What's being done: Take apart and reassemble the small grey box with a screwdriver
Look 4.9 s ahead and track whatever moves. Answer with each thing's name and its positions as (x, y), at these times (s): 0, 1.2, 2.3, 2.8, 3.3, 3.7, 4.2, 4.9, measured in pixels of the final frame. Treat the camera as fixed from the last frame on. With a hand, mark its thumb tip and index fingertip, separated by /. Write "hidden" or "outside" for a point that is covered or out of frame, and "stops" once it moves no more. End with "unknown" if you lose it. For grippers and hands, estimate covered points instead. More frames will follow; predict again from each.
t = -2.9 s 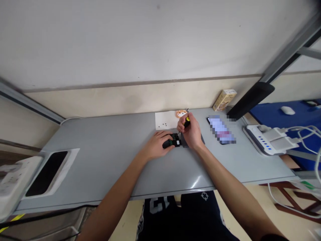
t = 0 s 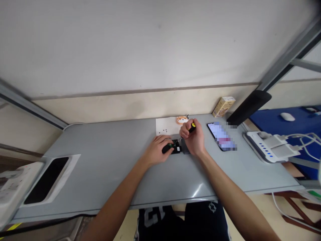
black and yellow screwdriver: (190, 131) (188, 132) (187, 132) (193, 130) (200, 126) (202, 124) (209, 123) (202, 130)
green circuit board: (175, 147) (175, 147) (174, 147) (174, 147) (174, 147) (174, 147) (173, 146) (181, 162)
left hand: (172, 148)/(174, 144) (174, 150)/(176, 145) (167, 143)/(167, 143) (171, 144)/(170, 145) (171, 133)/(171, 133) (176, 128)/(175, 127) (174, 153)/(177, 140) (184, 170)/(187, 158)
right hand: (194, 118)/(190, 129) (191, 118)/(187, 130) (193, 121)/(191, 130) (198, 119)/(196, 129) (210, 116)/(208, 122) (210, 116)/(208, 122) (224, 114)/(218, 121) (192, 132)/(192, 131)

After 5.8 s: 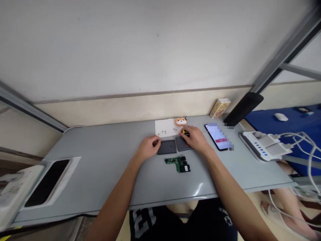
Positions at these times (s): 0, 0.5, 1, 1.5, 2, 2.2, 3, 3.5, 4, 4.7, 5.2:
left hand: (160, 141)/(161, 143) (157, 139)/(158, 141) (153, 138)/(157, 134) (159, 140)/(160, 140) (158, 139)/(161, 140) (158, 139)/(160, 140) (158, 138)/(160, 140) (158, 138)/(159, 142) (158, 140)/(159, 141) stops

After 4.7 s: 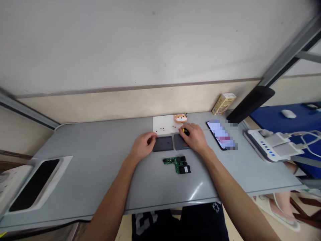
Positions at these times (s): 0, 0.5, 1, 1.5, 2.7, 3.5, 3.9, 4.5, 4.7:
black and yellow screwdriver: (189, 132) (192, 132) (188, 132) (187, 133) (190, 170) (177, 140) (178, 141) (178, 142) (180, 139)
green circuit board: (180, 165) (180, 165) (180, 165) (180, 165) (180, 166) (166, 142) stops
left hand: (154, 138)/(157, 138) (155, 138)/(158, 138) (154, 139)/(158, 138) (156, 138)/(158, 138) (140, 136)/(142, 138) (152, 142)/(154, 140) (153, 142)/(156, 140) (153, 142)/(155, 141) (152, 139)/(154, 138)
right hand: (180, 129)/(181, 132) (183, 128)/(181, 130) (181, 129)/(180, 131) (180, 130)/(181, 133) (180, 177)/(178, 164) (168, 148)/(168, 142) (169, 149)/(169, 143) (170, 152)/(168, 144) (171, 150)/(168, 139)

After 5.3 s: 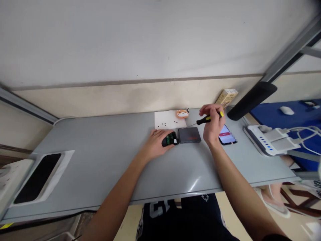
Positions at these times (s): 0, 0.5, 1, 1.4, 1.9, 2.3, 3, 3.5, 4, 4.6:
black and yellow screwdriver: (205, 120) (190, 119) (190, 119) (190, 119) (191, 120) (191, 122) (188, 124) (190, 121) (186, 126) (185, 127)
left hand: (172, 145)/(174, 133) (172, 146)/(174, 135) (173, 146)/(173, 135) (173, 146)/(172, 136) (174, 147)/(171, 138) (173, 142)/(172, 134) (170, 136)/(170, 138) (173, 143)/(172, 130) (172, 146)/(172, 130) (173, 145)/(174, 133)
right hand: (211, 108)/(205, 112) (193, 111)/(191, 118) (194, 111)/(192, 117) (197, 110)/(193, 116) (197, 109)/(194, 116) (194, 110)/(192, 119) (191, 111)/(190, 119) (198, 111)/(193, 115) (187, 117)/(187, 120) (185, 119)/(185, 122)

